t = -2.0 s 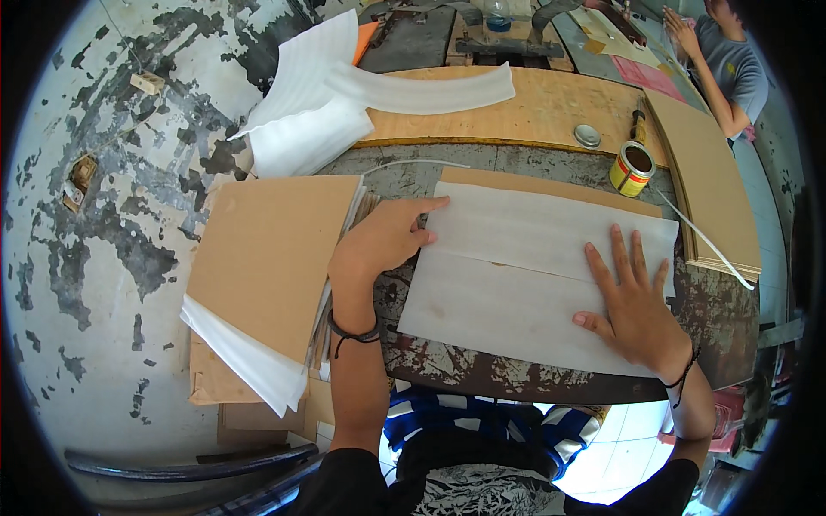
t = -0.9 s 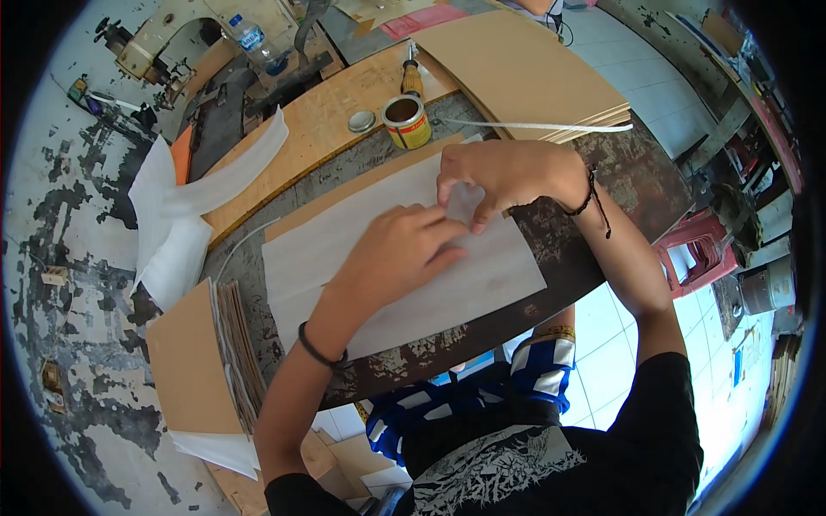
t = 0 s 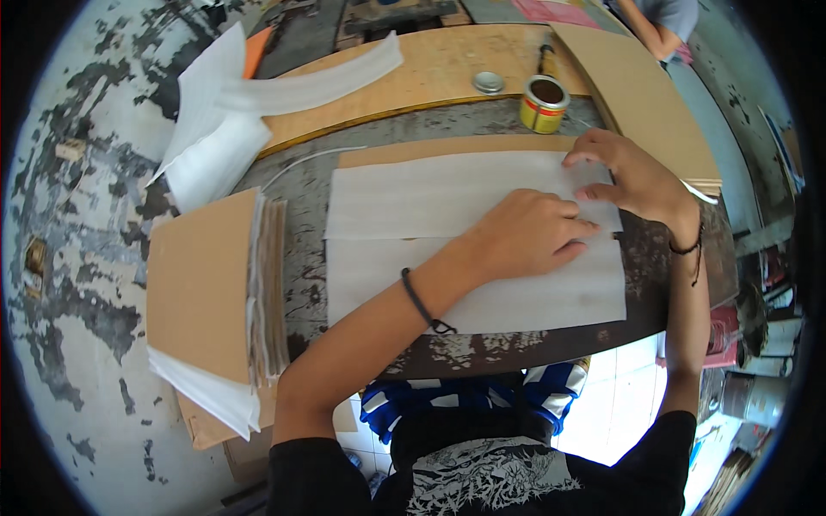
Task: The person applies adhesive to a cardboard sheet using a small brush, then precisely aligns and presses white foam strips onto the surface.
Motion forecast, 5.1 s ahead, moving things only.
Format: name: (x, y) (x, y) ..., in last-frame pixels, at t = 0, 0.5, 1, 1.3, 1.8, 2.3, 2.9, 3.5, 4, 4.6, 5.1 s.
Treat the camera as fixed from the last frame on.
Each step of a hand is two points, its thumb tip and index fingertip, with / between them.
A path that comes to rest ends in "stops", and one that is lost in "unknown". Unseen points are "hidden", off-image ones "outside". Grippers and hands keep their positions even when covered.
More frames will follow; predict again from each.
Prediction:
left hand: (579, 249)/(593, 231) (575, 242)/(595, 232) (573, 236)/(570, 220) (560, 179)/(544, 186) (463, 219)/(447, 164) (460, 216)/(450, 166) (410, 211)/(374, 168) (402, 212)/(372, 168) (385, 210)/(372, 173) (284, 66)/(278, 67) (276, 78)/(267, 85)
right hand: (584, 197)/(572, 165) (583, 207)/(563, 150) (582, 196)/(561, 143) (558, 175)/(553, 120) (503, 233)/(504, 163) (503, 234)/(507, 165) (505, 234)/(509, 165) (510, 235)/(514, 164) unknown

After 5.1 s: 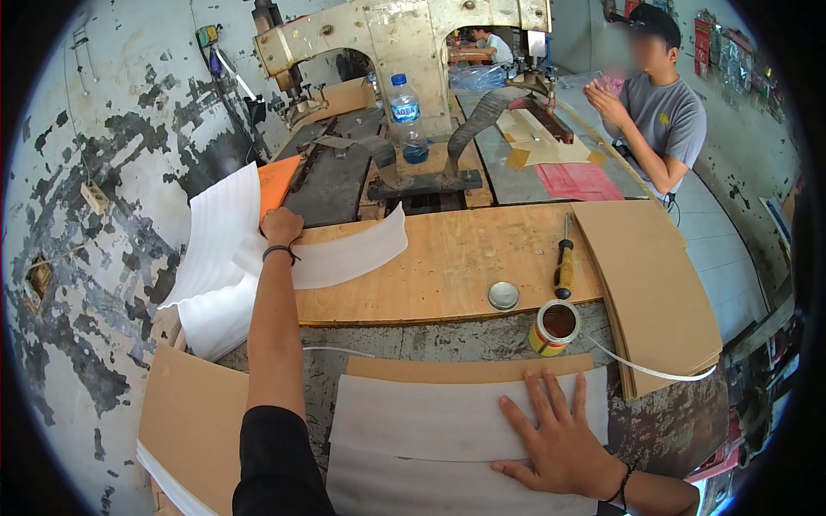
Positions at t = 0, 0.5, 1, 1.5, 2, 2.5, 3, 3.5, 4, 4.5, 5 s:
narrow white foam strip: (465, 421) (465, 421) (465, 421) (465, 421) (465, 421) (465, 421) (465, 421) (465, 421) (474, 421) (475, 424) (484, 437)
wide white foam strip: (458, 491) (458, 491) (458, 491) (458, 491) (458, 491) (458, 491) (458, 491) (458, 491) (470, 491) (469, 493) (481, 507)
left hand: (294, 217)/(285, 220) (291, 216)/(275, 216) (291, 214)/(275, 212) (288, 212)/(276, 211) (292, 216)/(282, 214) (305, 182)/(298, 187) outside/(408, 471) (356, 508)/(304, 467) (314, 478)/(299, 457) (304, 479)/(300, 458) (308, 480)/(316, 466)

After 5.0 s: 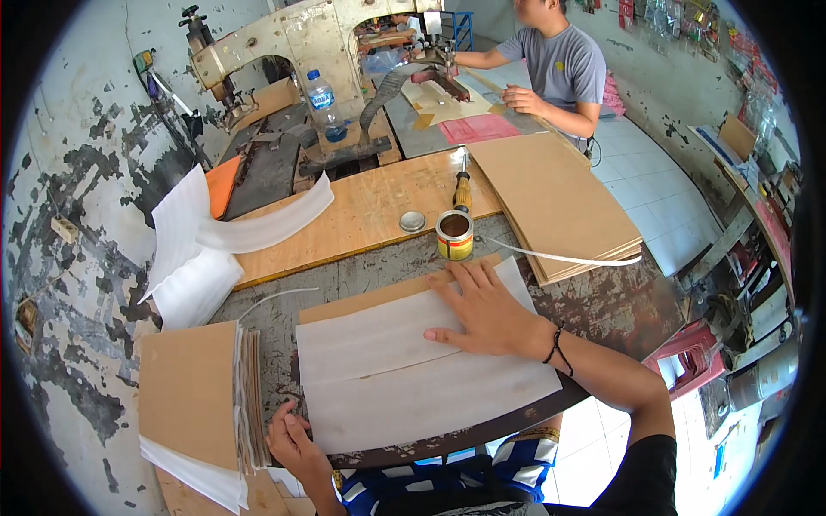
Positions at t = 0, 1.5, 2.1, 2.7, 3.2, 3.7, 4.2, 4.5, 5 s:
wide white foam strip: (431, 399) (430, 403) (416, 416) stops
left hand: (287, 415)/(293, 405) (308, 412)/(306, 413) (306, 410)/(305, 413) (321, 408)/(312, 405) (349, 371)/(327, 333) (371, 371)/(345, 331) (362, 371)/(349, 334) unknown
right hand: (429, 334)/(434, 274) (434, 335)/(439, 280) (434, 336)/(438, 282) (444, 324)/(444, 272) (435, 353)/(426, 299) (384, 398)/(371, 347) (384, 400)/(371, 351) (390, 395)/(380, 343) (472, 365)/(476, 311)

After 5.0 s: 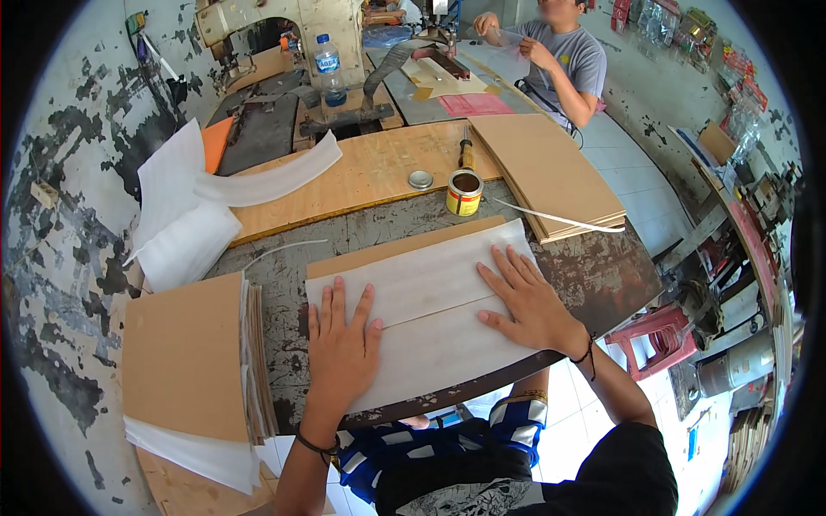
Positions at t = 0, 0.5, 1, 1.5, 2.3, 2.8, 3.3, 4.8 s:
left hand: (374, 322)/(366, 287) (382, 323)/(367, 287) (395, 340)/(359, 285) (396, 349)/(349, 290) (394, 338)/(360, 286) (374, 329)/(368, 291) (379, 329)/(368, 289) (334, 351)/(326, 318)

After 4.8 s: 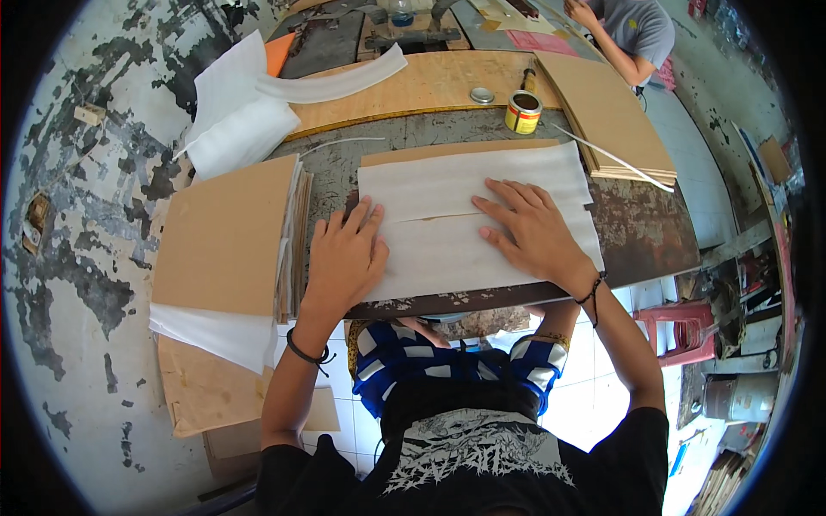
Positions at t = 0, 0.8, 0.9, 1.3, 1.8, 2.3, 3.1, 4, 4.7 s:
left hand: (378, 241)/(375, 210) (486, 236)/(479, 205) (485, 236)/(478, 206) (480, 235)/(481, 202) (483, 231)/(483, 205) (483, 228)/(483, 204) (468, 211)/(449, 167) (435, 191)/(420, 164) (387, 191)/(382, 174)
right hand: (487, 231)/(481, 196) (575, 216)/(569, 201) (572, 217)/(566, 202) (569, 219)/(562, 200) (563, 223)/(560, 190) (556, 223)/(561, 181) (519, 222)/(526, 177) (538, 182)/(531, 149) (542, 178)/(541, 157)

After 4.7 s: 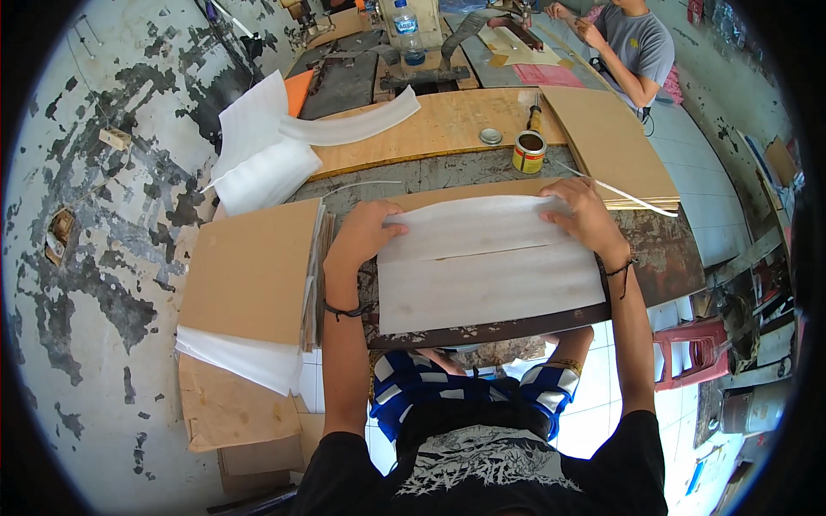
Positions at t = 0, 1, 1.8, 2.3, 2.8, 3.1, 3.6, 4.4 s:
narrow white foam strip: (480, 226) (485, 226) (492, 229) (490, 238) stops
left hand: (405, 230)/(400, 214) (450, 242)/(446, 208) (451, 226)/(458, 211) (458, 237)/(463, 230) (457, 241)/(462, 233) stops
right hand: (548, 215)/(547, 195) (529, 171)/(537, 146) (534, 131)/(539, 140) (572, 101)/(551, 100) (581, 88)/(557, 77) (586, 83)/(562, 67) (521, 154)/(505, 169) (490, 202)/(500, 212)

